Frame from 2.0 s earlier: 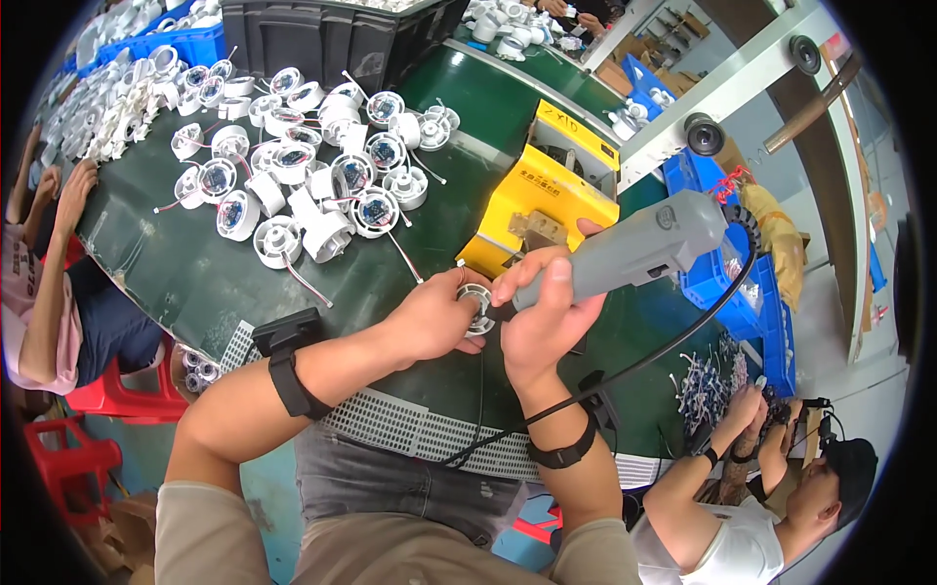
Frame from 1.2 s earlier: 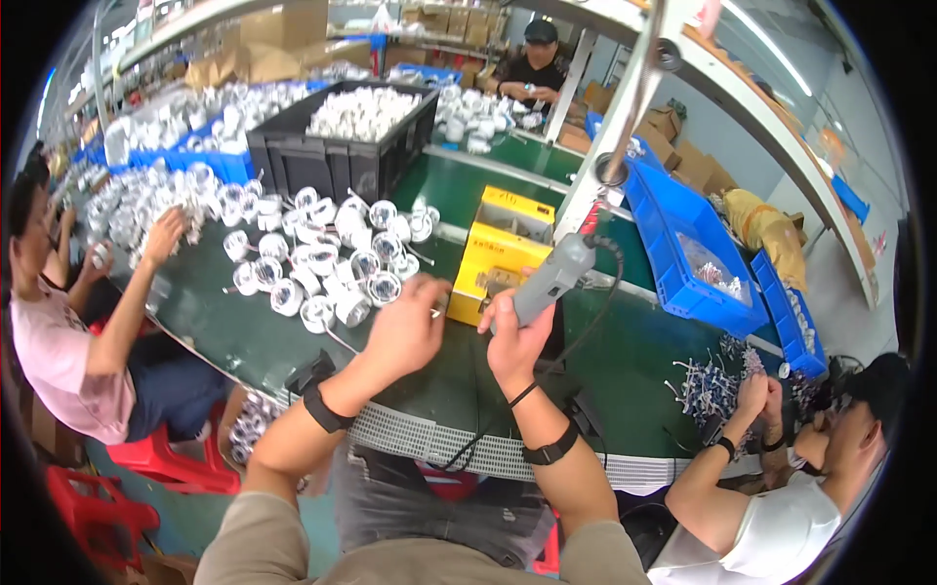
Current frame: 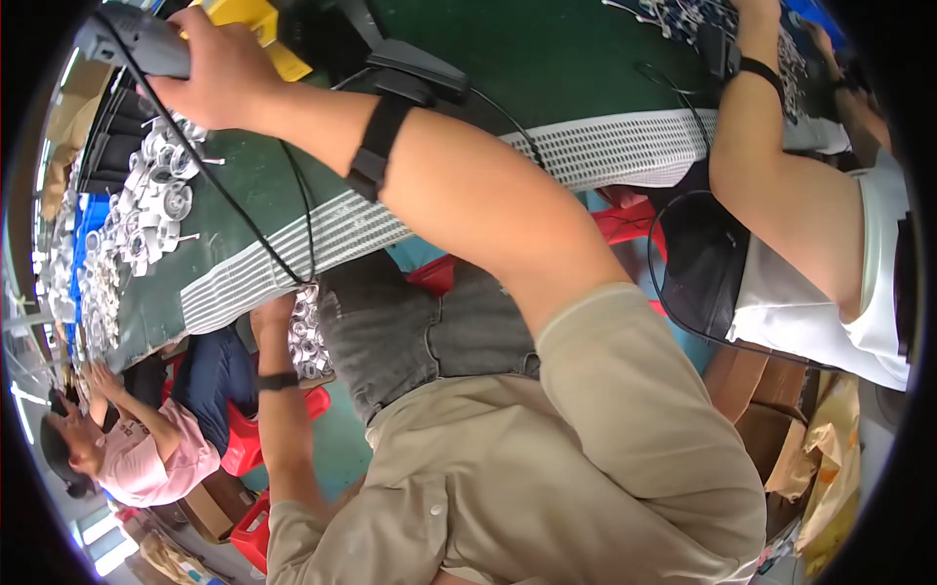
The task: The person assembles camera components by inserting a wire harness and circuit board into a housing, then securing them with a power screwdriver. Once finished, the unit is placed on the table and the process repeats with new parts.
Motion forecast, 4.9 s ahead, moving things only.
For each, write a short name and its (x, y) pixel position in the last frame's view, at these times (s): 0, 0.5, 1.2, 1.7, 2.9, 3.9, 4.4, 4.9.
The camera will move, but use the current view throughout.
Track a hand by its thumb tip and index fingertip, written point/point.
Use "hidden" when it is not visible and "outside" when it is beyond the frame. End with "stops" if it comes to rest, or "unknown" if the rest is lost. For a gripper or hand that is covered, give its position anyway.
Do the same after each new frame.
gray power screwdriver: (139, 44) (105, 91) (105, 99) (106, 105) (89, 122) stops
white round camera housing: hidden hidden hidden hidden hidden (230, 147) (219, 164) (228, 159)
circuit board with wire harness: hidden hidden hidden hidden hidden (254, 129) (236, 141) (238, 146)
left hand: (259, 306)/(250, 294) (302, 380)/(291, 344) (137, 156)/(147, 125) (162, 180)/(180, 138) (166, 146)/(137, 134) (208, 163)/(248, 109) (194, 156)/(213, 146) (192, 147)/(244, 119)
right hand: (86, 138)/(114, 65) (113, 139)/(138, 80) (139, 141)/(160, 71) (149, 166)/(171, 90) outside (255, 120)/(252, 53) (252, 128)/(250, 121) (248, 147)/(254, 138)

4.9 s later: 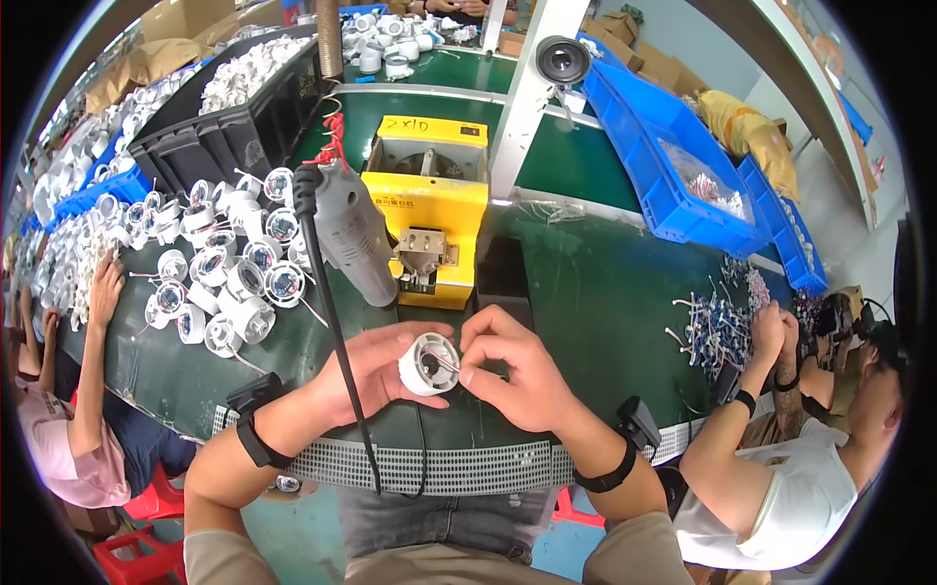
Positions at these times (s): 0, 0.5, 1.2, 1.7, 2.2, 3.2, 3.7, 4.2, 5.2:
gray power screwdriver: (351, 231) (351, 231) (351, 231) (351, 231) (541, 181) (532, 219) (521, 246) (519, 268) (469, 225)
white round camera housing: (429, 364) (435, 361) (434, 355) (440, 355) (443, 352) (431, 336) (430, 342) (424, 339) hidden
circuit board with wire harness: (451, 367) (470, 348) (442, 355) (441, 355) (445, 353) (433, 337) (432, 343) (426, 340) hidden
left hand: (407, 331)/(447, 329) (410, 333)/(446, 321) (413, 353)/(447, 305) (447, 352)/(454, 322) (439, 346)/(451, 333) (431, 330)/(442, 319) (428, 333)/(442, 325) (423, 335)/(437, 321) (386, 503)/(372, 502)
right hand: (463, 379)/(469, 374) (489, 350)/(491, 335) (453, 364)/(457, 350) (460, 335)/(462, 311) (457, 209)/(506, 145) (470, 239)/(489, 197) (447, 276)/(467, 228) (442, 305)/(470, 243) (411, 261)/(471, 209)

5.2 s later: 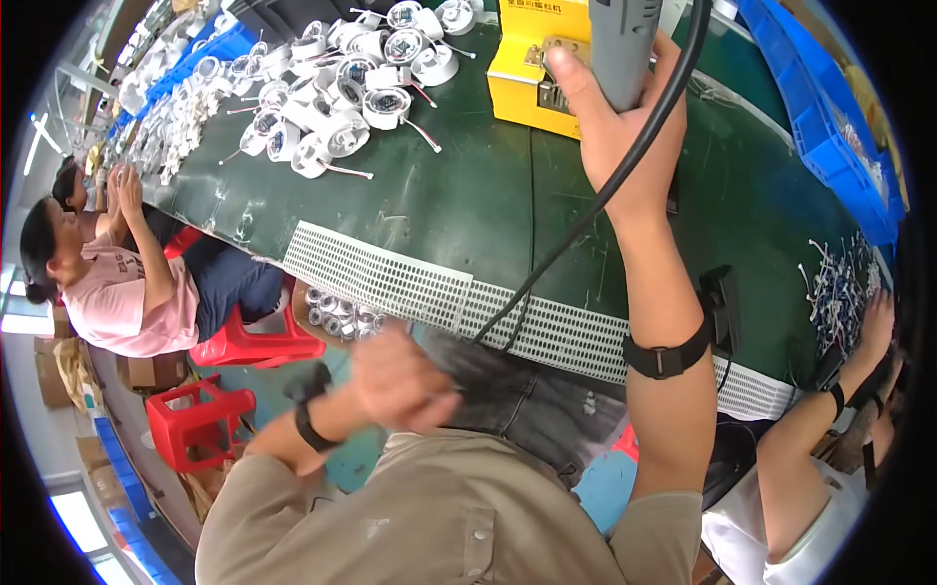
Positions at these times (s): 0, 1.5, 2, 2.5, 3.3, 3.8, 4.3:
gray power screwdriver: (622, 44) (510, 3) (509, 16) (513, 23) (547, 38) (497, 6) (497, 6)
left hand: (459, 362)/(444, 356) (451, 336)/(445, 329) (475, 338)/(478, 321) (507, 348)/(501, 343) (342, 331)/(319, 316) (499, 173)/(494, 164) (596, 223)/(616, 199)
right hand: (554, 55)/(624, 31) (485, 83)/(549, 42) (498, 86)/(560, 39) (499, 90)/(559, 44) (494, 97)/(550, 61) (778, 104)/(821, 115) (740, 138)/(768, 112)

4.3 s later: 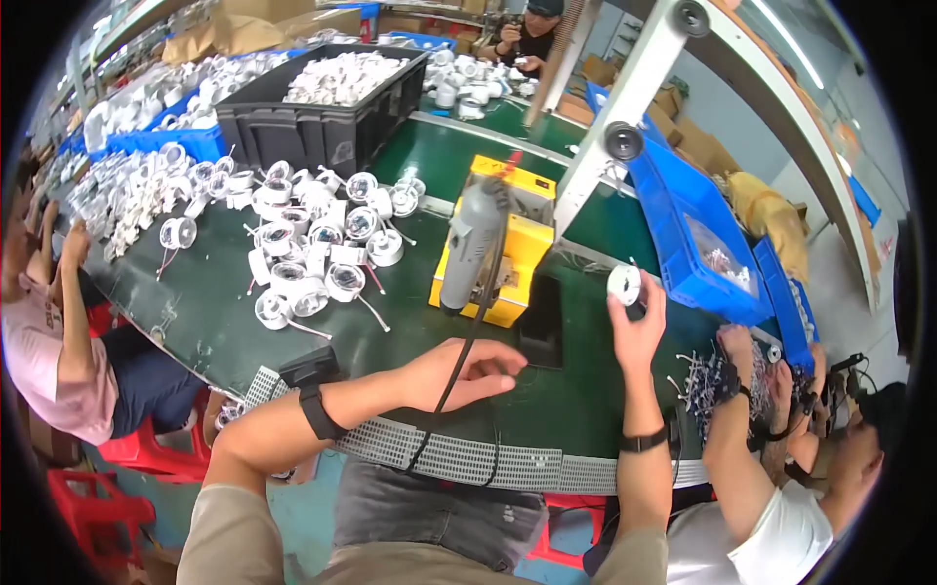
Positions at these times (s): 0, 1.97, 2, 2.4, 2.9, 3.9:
gray power screwdriver: (471, 241) (471, 241) (471, 241) (471, 241) (471, 241) (584, 204)
white round camera housing: (625, 284) (493, 353) (493, 356) (500, 362) (489, 379) (470, 358)
circuit board with wire harness: (635, 310) (515, 371) (512, 372) (502, 371) (492, 378) (472, 359)
left hand: (510, 383)/(522, 364) (476, 357)/(496, 334) (478, 358)/(498, 334) (494, 369)/(514, 326) (489, 384)/(500, 343) (472, 350)/(482, 347)
right hand: (616, 299)/(640, 274) (519, 374)/(513, 362) (519, 372)/(513, 361) (505, 380)/(523, 369) (504, 366)/(508, 357) (543, 213)/(559, 194)

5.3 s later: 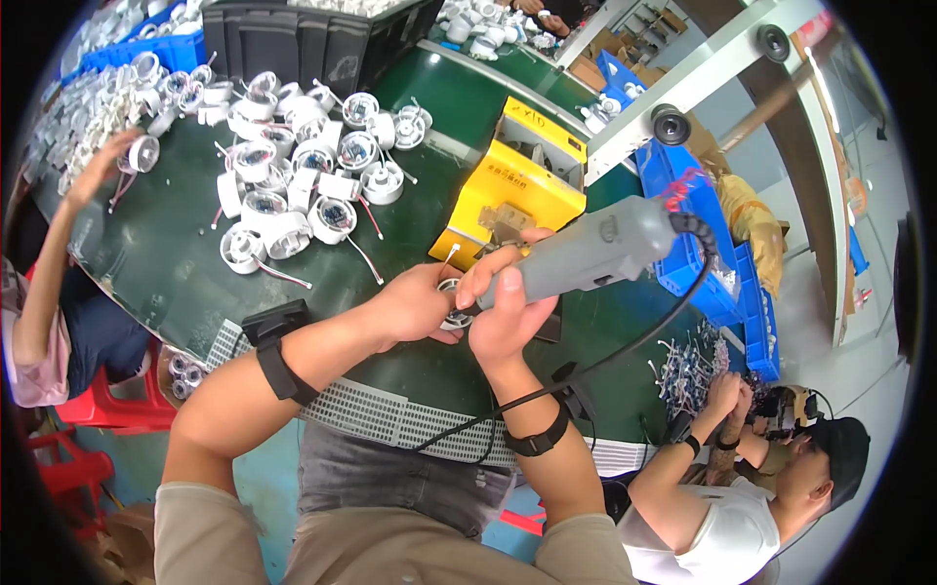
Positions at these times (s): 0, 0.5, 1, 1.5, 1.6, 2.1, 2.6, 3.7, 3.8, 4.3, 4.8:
gray power screwdriver: (586, 253) (603, 249) (579, 239) (544, 232) (537, 234) (524, 214) (494, 185) stops
white round camera housing: hidden hidden hidden (649, 277) (649, 277) (649, 277) (617, 264) (480, 320) (483, 319) (485, 312) (487, 313)
circuit board with wire harness: hidden hidden hidden hidden hidden (636, 293) (593, 275) (522, 335) (506, 312) (495, 314) (496, 317)
pile of white wired camera housings: (305, 173) (307, 155) (274, 139) (214, 124) (206, 131) (217, 129) (205, 136) (224, 156) stops
left hand: (462, 290)/(470, 291) (385, 271)/(404, 198) (361, 215)/(357, 183) (360, 141)/(343, 118) (420, 133)/(424, 90) (355, 132)/(369, 99) (326, 160)/(305, 139) (469, 308)/(490, 292) (469, 300)/(492, 291) (468, 296)/(493, 279) (463, 309)/(491, 276)
right hand: (508, 266)/(524, 228) (544, 262)/(563, 232) (518, 264)/(539, 237) (489, 261)/(514, 236) (481, 265)/(510, 238) (480, 258)/(515, 222) (618, 252)/(647, 270) (514, 309)/(511, 307) (515, 312)/(514, 314) (502, 321)/(509, 322) (496, 326)/(501, 325)

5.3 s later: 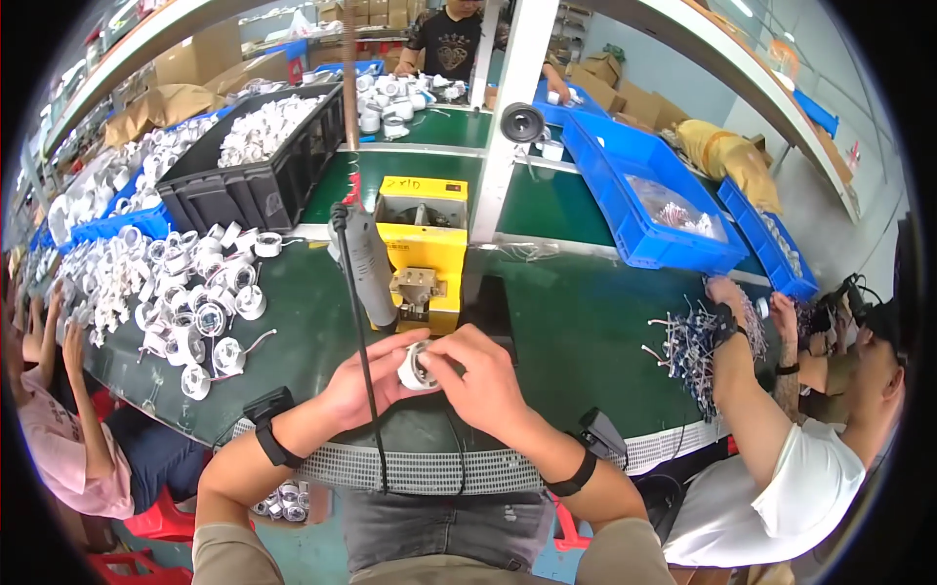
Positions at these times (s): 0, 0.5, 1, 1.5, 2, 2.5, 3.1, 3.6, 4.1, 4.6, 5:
gray power screwdriver: (366, 263) (366, 263) (366, 263) (366, 263) (366, 263) (366, 263) (415, 248) (488, 214) (470, 204) (449, 268) (435, 276)
white round camera housing: (419, 366) (406, 358) (404, 356) (406, 365) (409, 370) (409, 373) (404, 375) (413, 370) (412, 367) (401, 357) (404, 359)
circuit board with wire harness: (426, 367) (442, 342) (434, 343) (422, 370) (415, 372) (412, 377) (409, 380) (419, 372) (418, 369) (407, 357) (410, 360)
left hand: (399, 348)/(428, 333) (378, 342)/(403, 327) (381, 351)/(399, 336) (386, 365)/(419, 320) (390, 363)/(417, 325) (419, 384)/(419, 341) (410, 364)/(422, 353) (412, 365)/(423, 351) (412, 361)/(422, 349) (404, 350)/(416, 340) (404, 352)/(417, 344)
right hand: (428, 360)/(433, 350) (457, 347)/(455, 331) (451, 348)/(450, 329) (433, 374)/(433, 357) (421, 375)/(424, 347) (424, 373)/(419, 349) (379, 290)/(409, 244) (456, 228)/(466, 200) (441, 227)/(450, 206) (420, 288)/(431, 254) (411, 296)/(419, 265)

